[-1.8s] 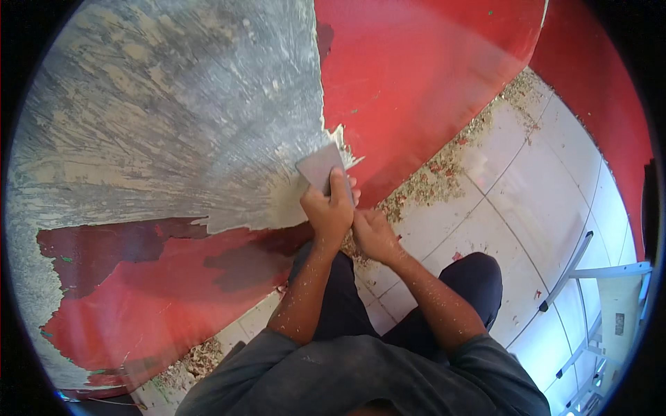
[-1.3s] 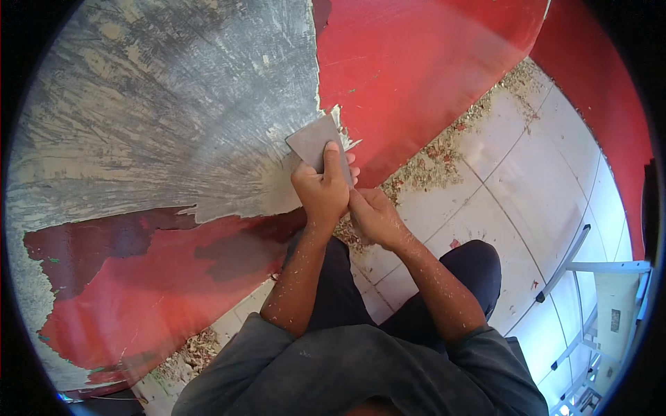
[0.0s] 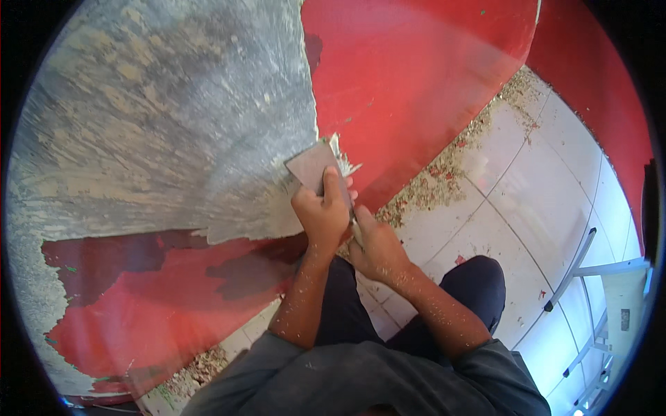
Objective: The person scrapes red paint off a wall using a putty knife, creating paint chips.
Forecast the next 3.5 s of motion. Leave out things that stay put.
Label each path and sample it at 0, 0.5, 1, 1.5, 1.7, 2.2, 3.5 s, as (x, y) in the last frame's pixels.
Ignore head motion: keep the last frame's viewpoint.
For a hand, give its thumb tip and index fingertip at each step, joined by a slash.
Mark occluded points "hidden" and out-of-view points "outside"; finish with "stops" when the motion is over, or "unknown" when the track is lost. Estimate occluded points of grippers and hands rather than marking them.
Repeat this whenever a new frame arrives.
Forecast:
metal putty knife: (329, 183) (324, 182) (326, 193) (327, 188) (325, 183) (317, 168) (323, 182)
left hand: (329, 173)/(340, 182) (329, 167)/(340, 177) (330, 170)/(340, 180) (327, 170)/(341, 180) (327, 166)/(340, 176) (325, 156)/(335, 166) (324, 168)/(338, 178)
right hand: (354, 239)/(355, 224) (353, 236)/(354, 221) (354, 239)/(355, 221) (359, 235)/(357, 217) (360, 236)/(359, 219) (355, 224)/(354, 203) (356, 239)/(355, 224)

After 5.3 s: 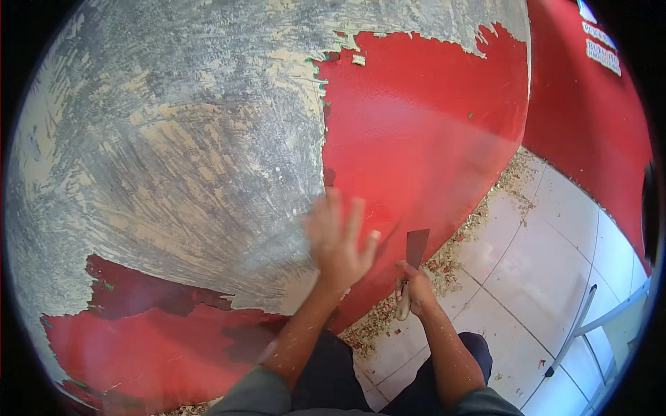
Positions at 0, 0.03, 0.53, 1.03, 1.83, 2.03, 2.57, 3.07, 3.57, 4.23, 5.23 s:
metal putty knife: (412, 264) (414, 264) (433, 267) (408, 275) (385, 277) (396, 277) (401, 279) (399, 298) (421, 310) (405, 310) (336, 268)
left hand: (369, 240)/(358, 218) (384, 246)/(378, 228) (310, 293)/(306, 289) (290, 269)/(281, 262) (298, 264)/(296, 257) (345, 240)/(349, 227) (336, 233)/(337, 226) (345, 222)/(345, 221) (371, 258)/(355, 246) (375, 294)/(371, 286) (347, 268)/(351, 273)
right hand: (403, 269)/(399, 265) (405, 267)/(400, 264) (425, 266)/(426, 278) (408, 276)/(409, 275) (383, 280)/(389, 280) (393, 281)/(399, 281) (402, 284)/(407, 280) (407, 305)/(400, 295) (423, 322)/(418, 318) (404, 327)/(408, 316) (332, 309)/(346, 279)

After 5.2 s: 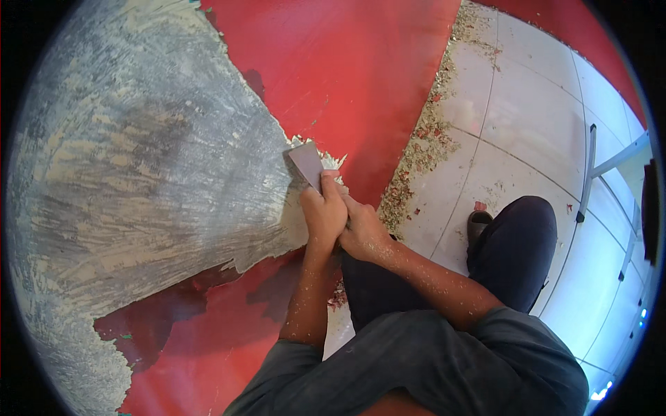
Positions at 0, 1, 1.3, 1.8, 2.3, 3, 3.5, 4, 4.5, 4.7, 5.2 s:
metal putty knife: (317, 178) (318, 173) (315, 164) (316, 148) (325, 148) (323, 150) (325, 106) (325, 117) (328, 125) (324, 110) (333, 93)
left hand: (328, 171)/(337, 175) (326, 162)/(338, 169) (328, 158)/(338, 165) (330, 141)/(342, 151) (337, 139)/(348, 147) (336, 148)/(347, 157) (342, 112)/(348, 121) (339, 116)/(347, 125) (342, 121)/(353, 130) (339, 110)/(349, 119) (343, 96)/(350, 107)
right hand: (336, 222)/(334, 184) (341, 216)/(335, 183) (343, 207)/(337, 170) (344, 196)/(338, 152) (349, 187)/(345, 149) (350, 198)/(344, 161) (356, 159)/(349, 120) (353, 162)/(346, 130) (358, 162)/(353, 129) (357, 157)/(348, 127) (357, 139)/(349, 108)

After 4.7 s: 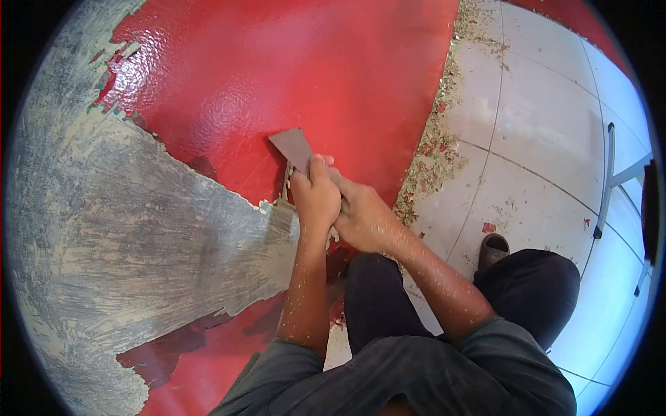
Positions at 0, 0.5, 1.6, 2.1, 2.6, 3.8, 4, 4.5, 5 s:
metal putty knife: (302, 159) (308, 140) (314, 101) (318, 104) (380, 140) (313, 137) (315, 138) (313, 150) (310, 136)
left hand: (318, 157)/(331, 163) (321, 141)/(332, 149) (330, 106)/(337, 117) (338, 105)/(344, 114) (397, 145)/(386, 148) (323, 131)/(337, 126) (327, 128)/(339, 124) (320, 138)/(336, 131) (319, 123)/(333, 119)
right hand: (336, 209)/(328, 175) (334, 191)/(326, 156) (339, 153)/(335, 116) (348, 149)/(341, 118) (379, 175)/(381, 149) (344, 195)/(341, 179) (347, 187)/(344, 168) (356, 200)/(351, 190) (358, 187)/(348, 171)

